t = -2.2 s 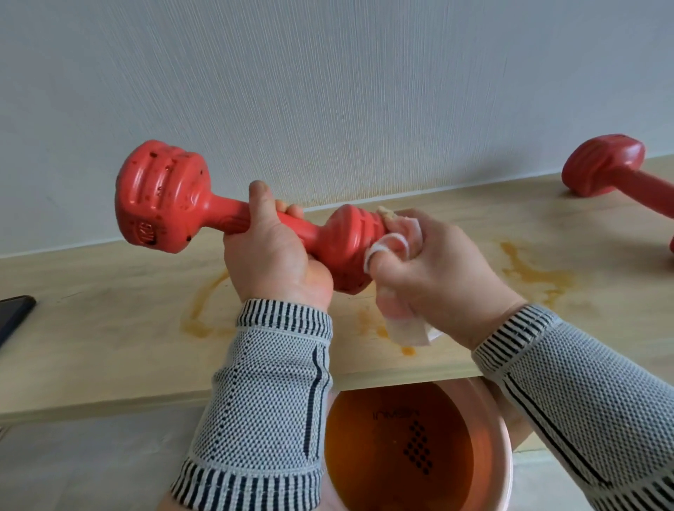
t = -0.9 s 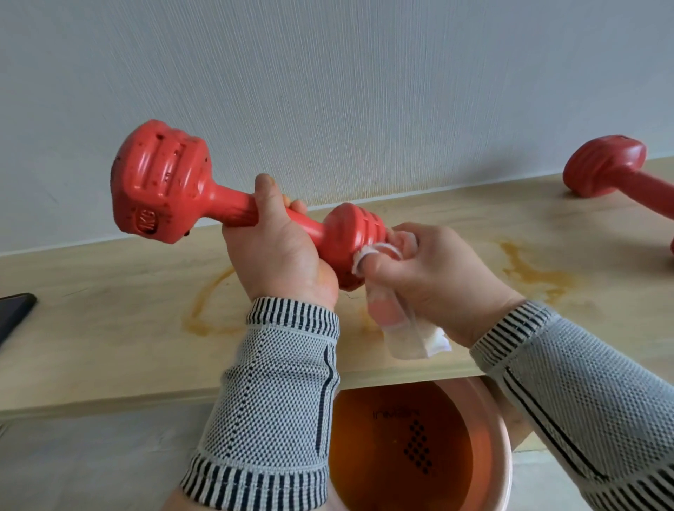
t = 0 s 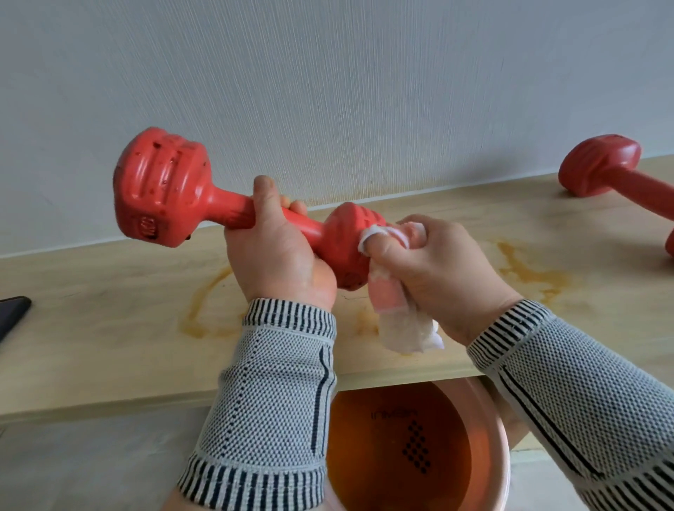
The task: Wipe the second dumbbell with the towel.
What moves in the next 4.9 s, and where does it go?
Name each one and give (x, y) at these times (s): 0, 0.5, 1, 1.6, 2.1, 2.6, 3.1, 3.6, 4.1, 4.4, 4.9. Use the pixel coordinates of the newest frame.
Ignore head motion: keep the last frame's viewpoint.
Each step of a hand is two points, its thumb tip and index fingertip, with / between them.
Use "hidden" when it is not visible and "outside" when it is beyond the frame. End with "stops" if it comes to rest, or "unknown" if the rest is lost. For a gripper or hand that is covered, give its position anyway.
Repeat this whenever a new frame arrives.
red dumbbell: (256, 213) (262, 231) (272, 223) (270, 208) (256, 231) (263, 232) (262, 227) (266, 229) (257, 235) (260, 228) (259, 216)
white and pink towel: (396, 288) (414, 287) (417, 289) (412, 277) (392, 289) (403, 286) (402, 281) (400, 284) (407, 284) (401, 287) (404, 297)
left hand: (263, 178)/(268, 190) (273, 179)/(276, 209) (293, 180)/(290, 203) (302, 174)/(295, 185) (268, 197)/(281, 213) (277, 197)/(288, 212) (278, 195)/(277, 207) (282, 196)/(284, 208) (268, 204)/(271, 207) (286, 211)/(286, 207) (287, 180)/(278, 196)
right hand: (361, 236)/(384, 255) (376, 217)/(396, 250) (370, 225)/(381, 253) (384, 207)/(369, 246) (344, 261)/(358, 243) (363, 244)/(374, 250) (363, 222)/(364, 245) (359, 227)/(361, 243) (361, 274)/(356, 242) (370, 224)/(363, 255) (371, 230)/(364, 265)

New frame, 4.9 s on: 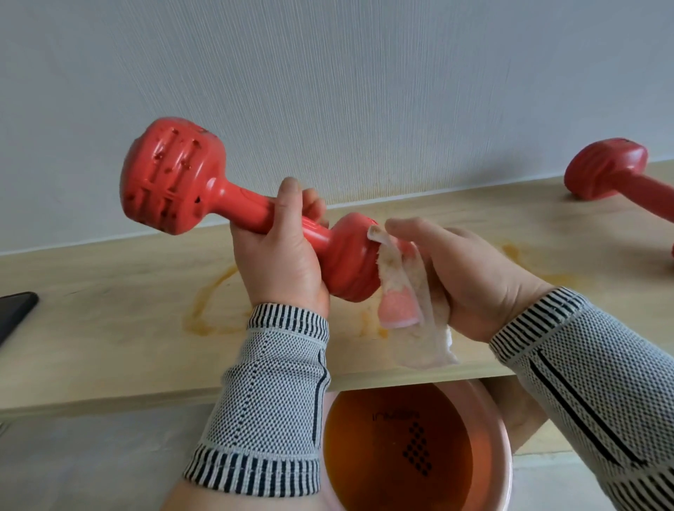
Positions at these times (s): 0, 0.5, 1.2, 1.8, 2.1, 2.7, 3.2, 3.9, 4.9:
red dumbbell: (265, 215) (255, 217) (258, 227) (262, 228) (254, 231) (254, 231) (255, 231) (256, 230) (252, 234)
white and pink towel: (409, 297) (396, 297) (399, 299) (398, 287) (398, 290) (414, 287) (401, 289) (421, 279) (371, 263)
left hand: (294, 180)/(285, 195) (283, 183)/(275, 204) (288, 196)/(284, 210) (292, 199)/(290, 212) (282, 201)/(280, 214) (283, 202)/(280, 213) (282, 202)/(276, 211) (283, 202)/(279, 213) (284, 210)/(280, 219)
right hand: (377, 231)/(369, 265) (361, 243)/(357, 274) (360, 241)/(373, 268) (370, 213)/(377, 262) (386, 224)/(367, 265) (394, 228)/(402, 259) (393, 204)/(377, 233) (398, 237)/(422, 253) (361, 265)/(359, 238)

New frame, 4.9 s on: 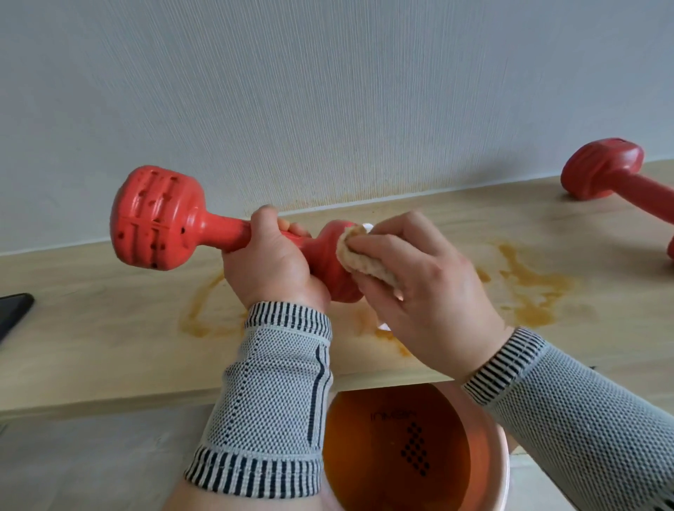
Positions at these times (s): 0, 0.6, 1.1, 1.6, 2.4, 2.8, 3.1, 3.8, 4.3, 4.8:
red dumbbell: (247, 235) (253, 231) (253, 240) (247, 238) (262, 237) (250, 243) (276, 212) (279, 218) (279, 222) (267, 222)
white and pink towel: (366, 263) (431, 229) (394, 273) (369, 261) (384, 247) (399, 273) (412, 263) (415, 269) (399, 263) (367, 268)
left hand: (280, 211)/(276, 220) (279, 194)/(275, 211) (278, 206)/(280, 224) (274, 211)/(273, 221) (292, 217)/(286, 225) (266, 203)/(265, 216) (283, 184)/(287, 184) (285, 187)/(286, 198) (293, 197)/(288, 205) (281, 197)/(282, 210)
right hand: (357, 266)/(355, 239) (425, 181)/(424, 172) (372, 221)/(386, 209) (364, 252)/(350, 243) (376, 229)/(354, 216) (373, 220)/(375, 218) (400, 200)/(390, 207) (394, 208)/(380, 208) (377, 223)/(361, 218) (363, 262)/(348, 258)

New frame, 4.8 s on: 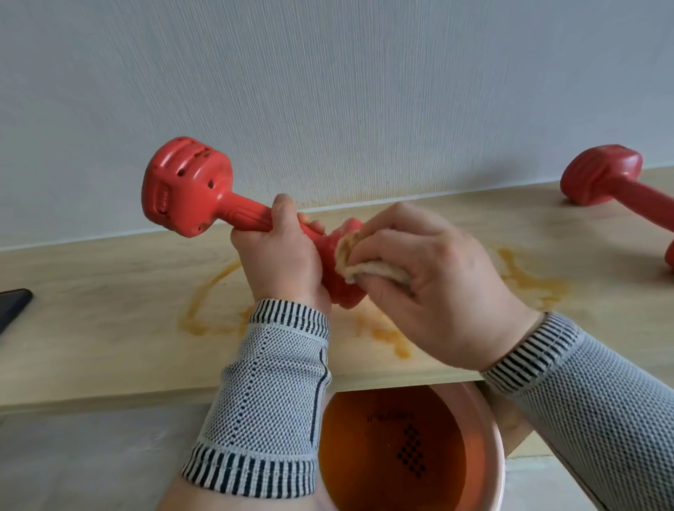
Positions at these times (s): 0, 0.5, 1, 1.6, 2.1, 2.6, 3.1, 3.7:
red dumbbell: (269, 221) (261, 228) (273, 220) (285, 215) (275, 229) (283, 217) (268, 233) (297, 237)
white and pink towel: (366, 269) (372, 258) (402, 279) (414, 280) (404, 271) (403, 275) (341, 259) (389, 178)
left hand: (283, 197)/(284, 209) (276, 203)/(289, 221) (289, 192)/(290, 205) (302, 189)/(303, 201) (291, 198)/(299, 212) (309, 207)/(308, 200) (288, 213)/(299, 213) (311, 202)/(336, 198)
right hand: (363, 263)/(348, 258) (361, 251)/(349, 244) (373, 214)/(374, 230) (388, 213)/(383, 230) (387, 217)/(380, 213) (388, 213)/(372, 208) (361, 264)/(332, 256) (373, 172)/(383, 131)

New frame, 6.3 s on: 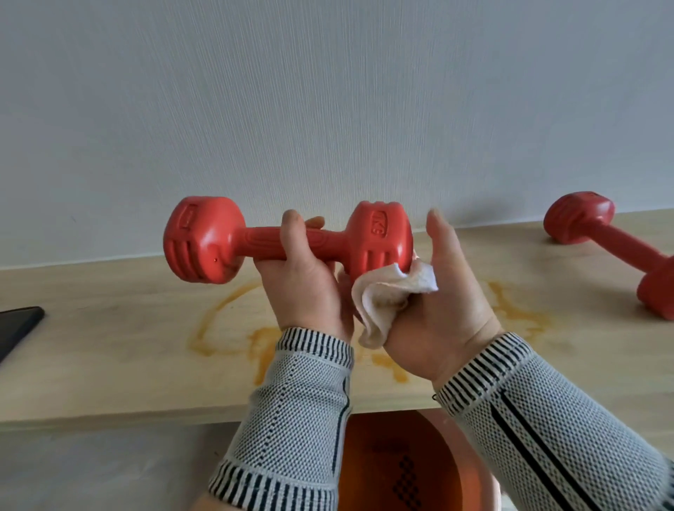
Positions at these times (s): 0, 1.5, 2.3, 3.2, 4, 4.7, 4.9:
red dumbbell: (290, 243) (294, 247) (308, 258) (310, 255) (311, 250) (275, 252) (285, 244)
white and pink towel: (388, 295) (469, 250) (362, 286) (363, 292) (363, 292) (412, 343) (410, 349)
left hand: (294, 212)/(306, 221) (294, 202)/(285, 211) (315, 192)/(319, 232) (314, 207)/(311, 219) (323, 214)/(319, 227) (265, 180)/(258, 210) (270, 171)/(274, 197)
right hand: (422, 203)/(348, 240) (483, 214)/(464, 207) (360, 292)/(357, 290) (362, 292)/(348, 295) (365, 287)/(351, 282) (401, 241)/(366, 317) (383, 260)/(354, 321)

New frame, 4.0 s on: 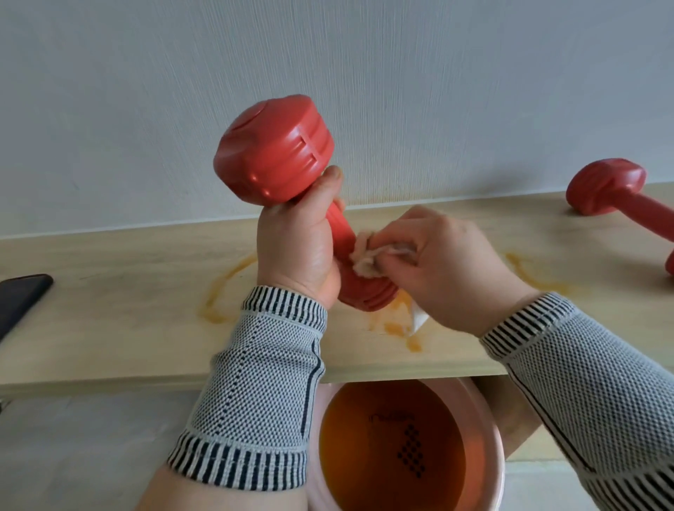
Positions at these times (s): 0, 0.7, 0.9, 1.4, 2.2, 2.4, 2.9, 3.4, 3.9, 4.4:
red dumbbell: (324, 213) (287, 212) (299, 203) (296, 216) (322, 222) (345, 226) (336, 226) (317, 222) (313, 223) (294, 220)
white and pink towel: (377, 259) (431, 310) (429, 315) (409, 302) (378, 272) (396, 255) (390, 258) (368, 263) (364, 270) (437, 282)
left hand: (337, 175)/(334, 187) (276, 132)/(269, 165) (283, 118)/(286, 151) (286, 146)/(283, 172) (345, 165)/(350, 203) (378, 171)/(371, 212) (359, 166)/(358, 212) (336, 165)/(336, 211) (330, 173)/(331, 217) (311, 162)/(293, 197)
right hand: (379, 254)/(365, 249) (421, 204)/(383, 283) (402, 223)/(371, 287) (391, 235)/(377, 245) (376, 271)/(366, 276) (394, 243)/(382, 248) (379, 248)/(368, 254) (360, 259)/(358, 268) (352, 271)/(349, 279) (435, 230)/(426, 258)

